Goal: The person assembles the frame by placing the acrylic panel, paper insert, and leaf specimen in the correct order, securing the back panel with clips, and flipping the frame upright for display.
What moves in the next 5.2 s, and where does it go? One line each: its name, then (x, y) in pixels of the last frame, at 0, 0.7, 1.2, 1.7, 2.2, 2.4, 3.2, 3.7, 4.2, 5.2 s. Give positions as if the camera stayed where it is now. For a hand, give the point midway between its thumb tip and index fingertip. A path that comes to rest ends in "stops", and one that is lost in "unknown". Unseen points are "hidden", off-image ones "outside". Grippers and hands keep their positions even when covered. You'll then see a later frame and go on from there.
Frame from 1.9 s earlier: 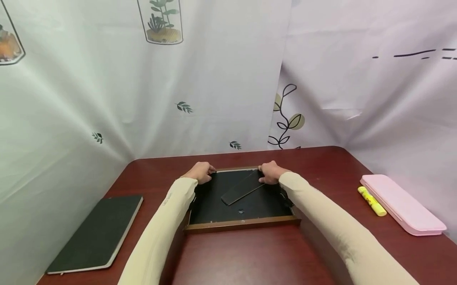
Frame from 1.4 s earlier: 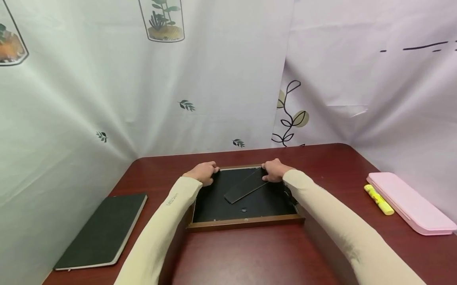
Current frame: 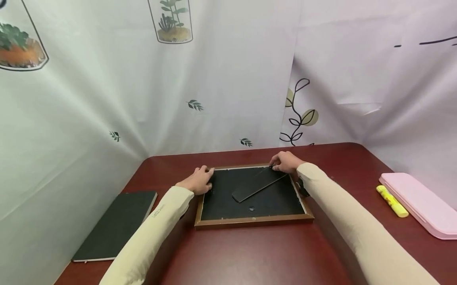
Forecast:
left hand: (210, 177) (209, 178) (209, 178) (210, 179) (210, 179) (209, 178) (237, 199) (242, 197) stops
right hand: (270, 168) (268, 167) (271, 167) (271, 167) (271, 166) (276, 165) (277, 176) (278, 175) (277, 175) (269, 170)

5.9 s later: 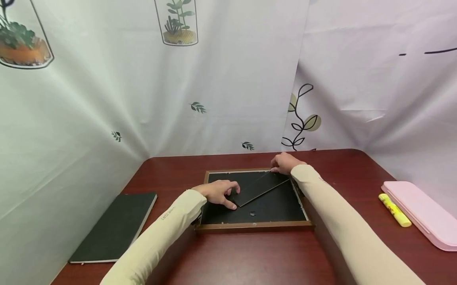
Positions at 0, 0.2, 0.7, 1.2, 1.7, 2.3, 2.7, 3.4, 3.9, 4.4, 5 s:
wooden picture frame with leaf specimens: (254, 199) (254, 199) (254, 199) (254, 199) (253, 199) (253, 199) (253, 199) (248, 188) (242, 178) (240, 174) (237, 164)
left hand: (235, 202) (238, 201) (245, 197) (242, 199) (220, 205) (201, 198) (205, 193) (202, 178) (197, 160) (197, 148) (208, 125)
right hand: (270, 172) (268, 172) (271, 169) (278, 164) (282, 161) (288, 180) (290, 184) (288, 183) (282, 182) (272, 179) (249, 164)

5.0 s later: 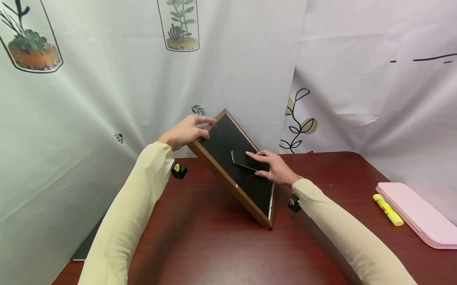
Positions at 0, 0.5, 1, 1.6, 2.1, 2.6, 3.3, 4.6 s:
wooden picture frame with leaf specimens: (236, 164) (237, 153) (242, 147) (251, 146) (258, 144) (256, 147) (256, 150) (241, 156)
left hand: (208, 127) (225, 117) (229, 129) (243, 161) (259, 168) (260, 175) (255, 184) (265, 196)
right hand: (248, 165) (246, 159) (250, 157) (262, 158) (270, 163) (276, 165) (290, 143) (274, 140)

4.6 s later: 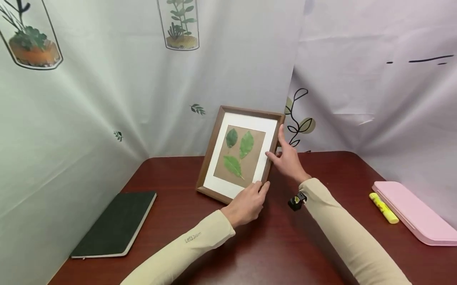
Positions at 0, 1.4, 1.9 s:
wooden picture frame with leaf specimens: (240, 154) (256, 156) hidden
left hand: (264, 195) (219, 167) unknown
right hand: (273, 139) (287, 145) unknown

